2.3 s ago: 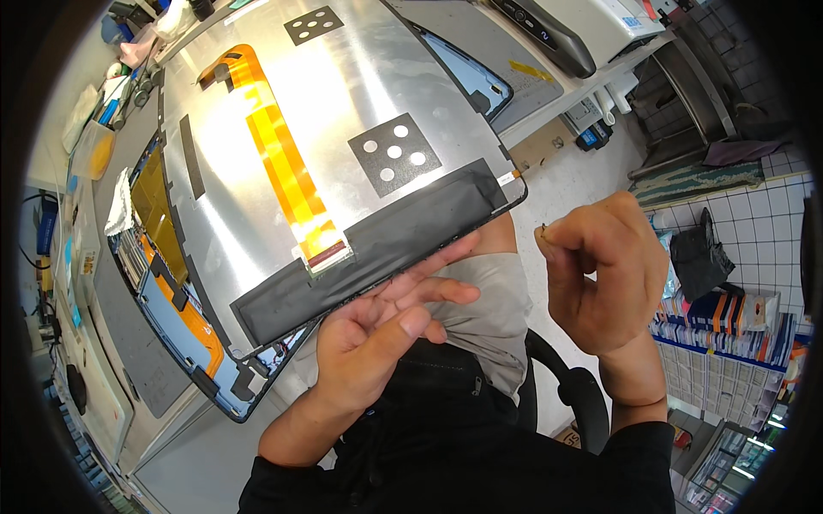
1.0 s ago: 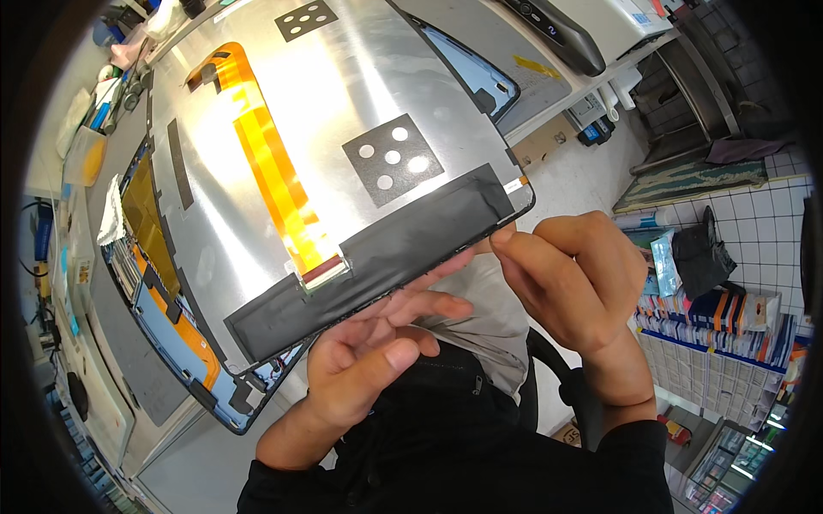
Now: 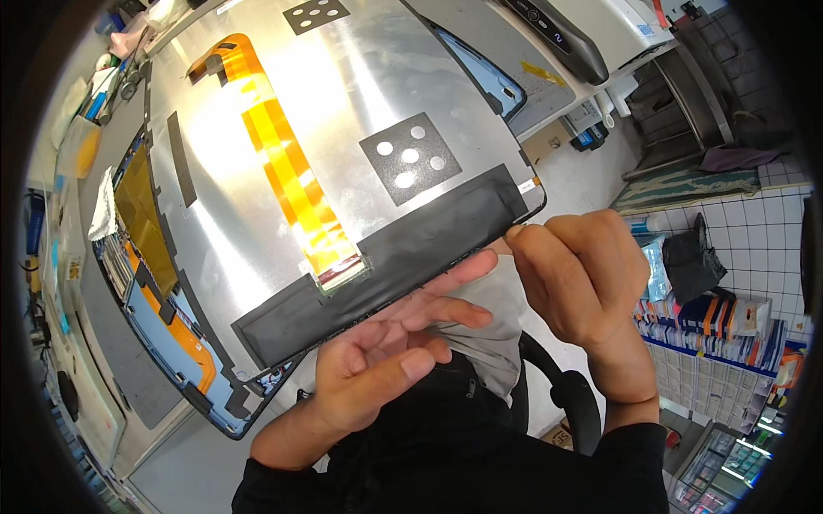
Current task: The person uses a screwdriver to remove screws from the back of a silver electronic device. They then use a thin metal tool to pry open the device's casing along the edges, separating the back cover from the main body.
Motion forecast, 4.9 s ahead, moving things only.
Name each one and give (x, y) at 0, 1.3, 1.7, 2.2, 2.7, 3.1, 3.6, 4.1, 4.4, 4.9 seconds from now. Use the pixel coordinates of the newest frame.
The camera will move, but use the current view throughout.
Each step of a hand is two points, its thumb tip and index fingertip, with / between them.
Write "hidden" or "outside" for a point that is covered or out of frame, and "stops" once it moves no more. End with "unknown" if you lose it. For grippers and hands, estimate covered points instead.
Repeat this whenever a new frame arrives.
left hand: (430, 356)/(441, 251) (410, 358)/(417, 254) (416, 360)/(421, 254) (418, 358)/(422, 254) (420, 364)/(425, 257) (417, 363)/(438, 263) (422, 358)/(429, 251) (420, 357)/(426, 250) stops
right hand: (528, 253)/(526, 222) (503, 269)/(497, 241) (508, 281)/(489, 243) (506, 280)/(490, 245) (501, 276)/(485, 244) (492, 272)/(491, 242) (493, 258)/(497, 240) (502, 258)/(514, 253) (502, 258)/(521, 258) (529, 271)/(545, 287)

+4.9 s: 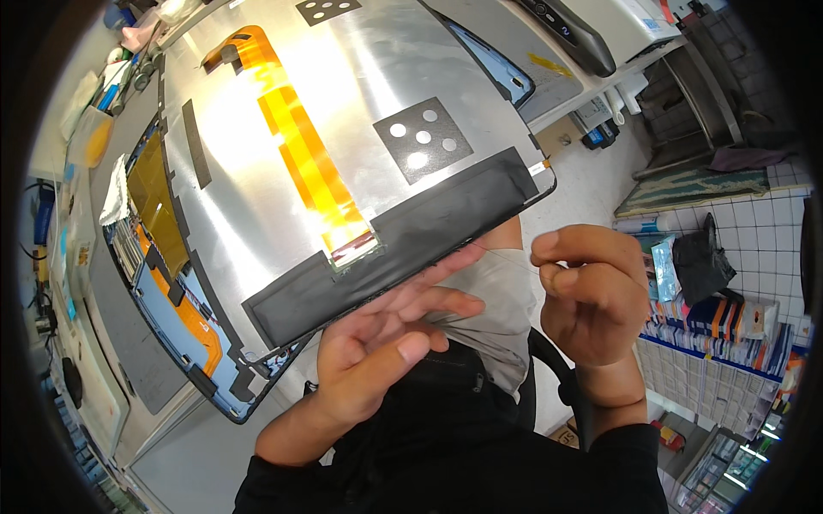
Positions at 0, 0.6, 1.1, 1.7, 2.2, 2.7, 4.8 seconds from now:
silver tablet display panel with orange ribbon cable: (337, 140) (336, 138) (334, 137) (342, 132) (340, 133) (315, 135) (334, 137)
left hand: (426, 338)/(433, 238) (431, 341)/(441, 240) (433, 337)/(458, 254) (426, 340)/(454, 266) (426, 343)/(455, 270) (387, 302)/(399, 280) (448, 332)/(471, 258)
right hand: (539, 257)/(555, 272) (536, 284)/(563, 271) (489, 310)/(512, 303) (505, 281)/(493, 243) (505, 279)/(501, 259) (459, 273)/(456, 270) (530, 253)/(526, 210)

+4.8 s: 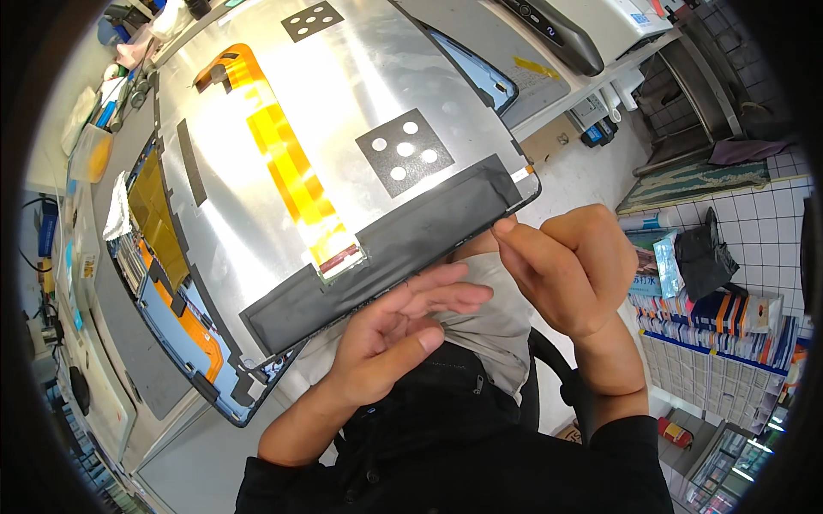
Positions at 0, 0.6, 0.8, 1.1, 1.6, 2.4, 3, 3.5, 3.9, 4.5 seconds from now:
silver tablet display panel with orange ribbon cable: (324, 150) (327, 152) (326, 152) (324, 151) (332, 148) (338, 140) stops
left hand: (439, 337)/(462, 264) (444, 327)/(464, 246) (443, 329)/(449, 238) (431, 327)/(463, 264) (411, 334)/(425, 258) (418, 380)/(420, 262) stops
right hand: (519, 257)/(512, 216) (522, 236)/(528, 216) (528, 230)/(539, 220) (547, 232)/(562, 222) (565, 211)/(573, 220) (482, 269)/(477, 239) (499, 294)/(468, 239) (474, 262)/(473, 243) (473, 272)/(479, 266) (486, 310)/(503, 308)

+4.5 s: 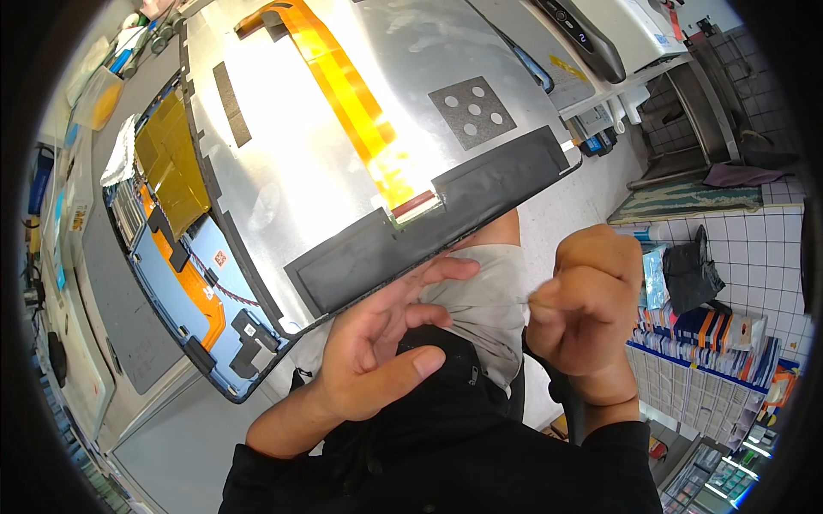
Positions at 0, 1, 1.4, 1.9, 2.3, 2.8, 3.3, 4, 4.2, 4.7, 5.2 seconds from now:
left hand: (440, 356)/(449, 239) (426, 364)/(432, 245) (429, 365)/(434, 247) (427, 367)/(437, 253) (425, 365)/(433, 251) (422, 367)/(430, 246) (422, 371)/(429, 246) (418, 375)/(432, 249) (420, 376)/(430, 248) (419, 374)/(432, 247) (430, 373)/(446, 248)
right hand: (516, 284)/(538, 280) (500, 273)/(471, 219) (491, 266)/(482, 230) (481, 261)/(500, 248) (505, 268)/(533, 260) (517, 265)/(511, 235) (504, 268)/(494, 227) (498, 233)/(484, 233) (497, 232)/(488, 232) (498, 257)/(500, 236) (487, 294)/(515, 286)

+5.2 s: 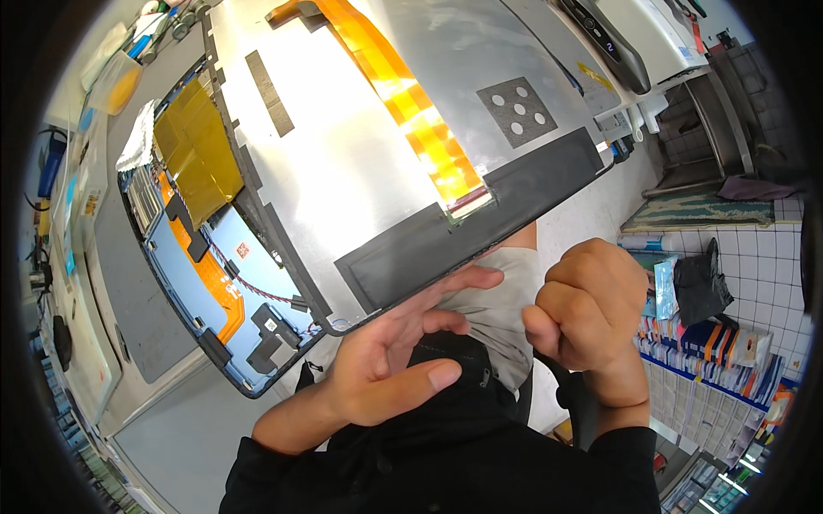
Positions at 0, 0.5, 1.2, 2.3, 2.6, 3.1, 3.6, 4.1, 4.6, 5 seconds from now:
left hand: (451, 374)/(472, 249) (474, 374)/(474, 241) (472, 382)/(471, 242) (469, 380)/(475, 244) (474, 377)/(475, 241) (468, 374)/(479, 241) (466, 375)/(471, 240) (465, 380)/(477, 240) stops
right hand: (509, 297)/(538, 291) (528, 287)/(518, 243) (525, 284)/(515, 238) (516, 261)/(527, 229) (522, 265)/(533, 237) (523, 287)/(540, 266) (505, 271)/(513, 263) (521, 279)/(510, 243) (517, 280)/(515, 232) (524, 244)/(523, 240)

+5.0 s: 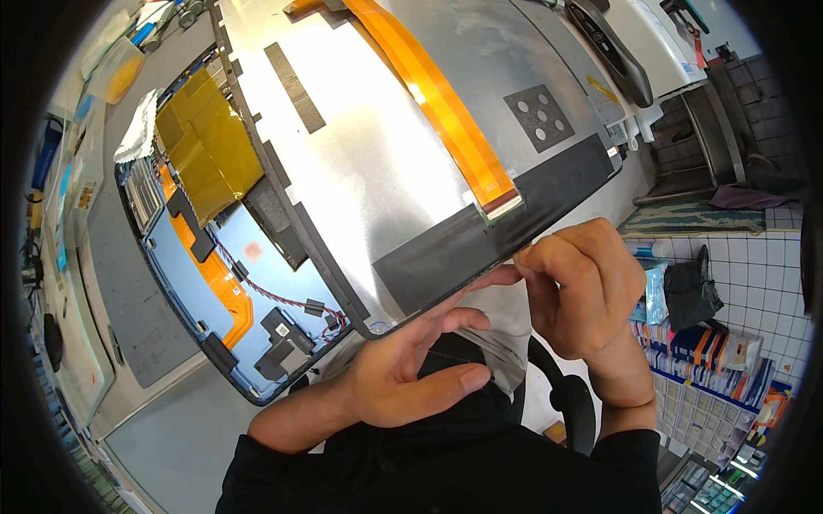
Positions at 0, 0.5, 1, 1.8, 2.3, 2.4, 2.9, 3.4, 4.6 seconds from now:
left hand: (479, 387)/(490, 254) (473, 378)/(495, 252) (474, 388)/(476, 251) (462, 393)/(474, 273) (466, 392)/(476, 266) (465, 394)/(476, 265) (460, 381)/(480, 259) (468, 383)/(476, 252) (456, 364)/(473, 252)
right hand: (532, 250)/(535, 247) (525, 272)/(542, 260) (512, 298)/(509, 271) (509, 286)/(501, 262) (510, 266)/(509, 256) (515, 259)/(514, 257) (518, 284)/(532, 265) (529, 302)/(548, 288) (590, 243)/(595, 246)

